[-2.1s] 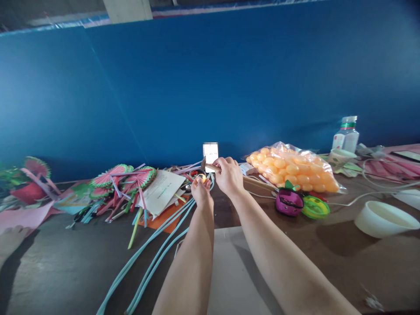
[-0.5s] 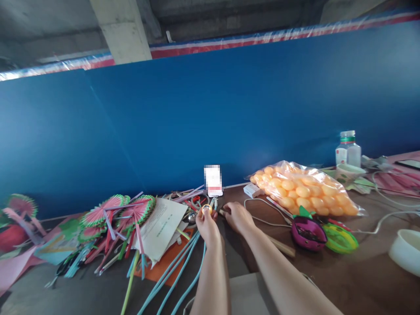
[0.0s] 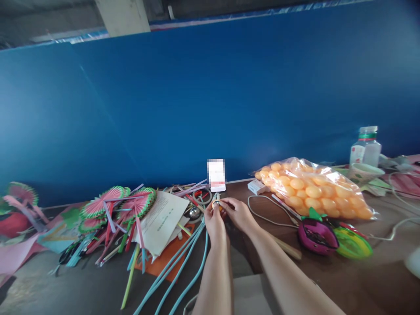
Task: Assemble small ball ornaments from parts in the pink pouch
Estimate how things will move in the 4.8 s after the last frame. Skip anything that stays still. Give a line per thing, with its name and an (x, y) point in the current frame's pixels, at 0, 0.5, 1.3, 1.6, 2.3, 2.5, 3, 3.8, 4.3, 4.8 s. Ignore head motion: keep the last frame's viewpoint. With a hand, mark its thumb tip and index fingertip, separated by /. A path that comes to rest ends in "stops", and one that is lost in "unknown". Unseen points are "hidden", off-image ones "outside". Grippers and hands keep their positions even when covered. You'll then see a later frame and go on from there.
small yellow-orange ball ornament: (216, 206) (218, 207) (218, 206) (218, 207) (225, 208) stops
left hand: (215, 202)/(214, 200) (219, 200)/(218, 201) (220, 201)/(220, 203) (221, 201)/(221, 202) (224, 203)/(223, 203) stops
right hand: (220, 202)/(218, 202) (223, 200)/(221, 203) (223, 201)/(222, 205) (224, 201)/(223, 204) (334, 136)/(328, 130) (321, 203)/(316, 203) (321, 235)/(321, 241) (321, 238)/(318, 242) (322, 241)/(319, 244) (320, 220)/(312, 219)

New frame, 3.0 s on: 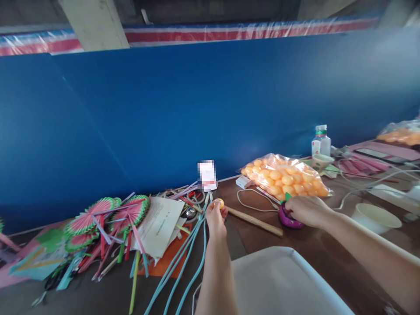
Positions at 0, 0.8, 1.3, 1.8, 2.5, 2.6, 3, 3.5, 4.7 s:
small yellow-orange ball ornament: (219, 204) (220, 204) (220, 204) (221, 204) (216, 204) (215, 205) stops
left hand: (219, 199)/(218, 200) (219, 199)/(218, 200) (221, 198)/(219, 200) (221, 198)/(219, 200) (215, 200)/(215, 201) (212, 200)/(212, 201) stops
right hand: (296, 213)/(296, 218) (296, 215)/(295, 219) (297, 217)/(295, 220) (294, 201)/(289, 201) (221, 184)/(220, 182) (220, 185)/(221, 182) (219, 193)/(218, 190) (215, 195)/(215, 198) (217, 195)/(216, 194)

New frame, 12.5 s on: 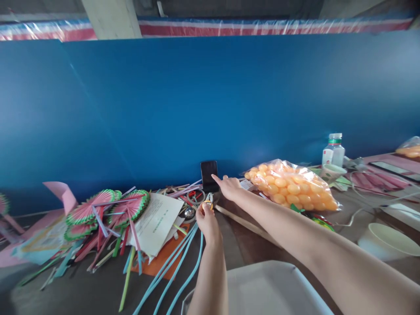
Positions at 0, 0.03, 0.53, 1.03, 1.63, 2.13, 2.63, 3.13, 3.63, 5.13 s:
left hand: (204, 203)/(206, 203) (204, 203)/(206, 203) (205, 202)/(206, 202) (205, 202)/(207, 203) (208, 201)/(209, 203) (212, 201)/(212, 200) (216, 199)/(215, 200) (213, 200)/(214, 201) (215, 200)/(217, 201) (216, 200)/(219, 203)
right hand: (223, 185)/(213, 175) (224, 185)/(213, 174) (226, 181)/(215, 168) (220, 196)/(221, 189) (216, 201)/(214, 204) stops

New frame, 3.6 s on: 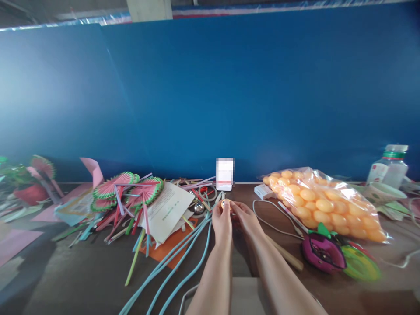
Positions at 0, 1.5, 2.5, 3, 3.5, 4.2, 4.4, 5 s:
small hammer with wooden handle: (277, 248) (277, 248) (277, 248) (277, 248) (236, 213) (264, 232) stops
small yellow-orange ball ornament: (225, 205) (227, 207) (229, 204) (224, 204) (214, 204) (212, 206) stops
left hand: (227, 200)/(229, 202) (229, 200)/(231, 204) (231, 200)/(234, 202) (224, 200)/(226, 202) (212, 203)/(213, 202) (209, 202)/(211, 202) stops
right hand: (230, 201)/(228, 204) (229, 202)/(226, 204) (233, 199)/(228, 201) (231, 201)/(230, 197) (237, 215)/(234, 207) (235, 209)/(229, 198) stops

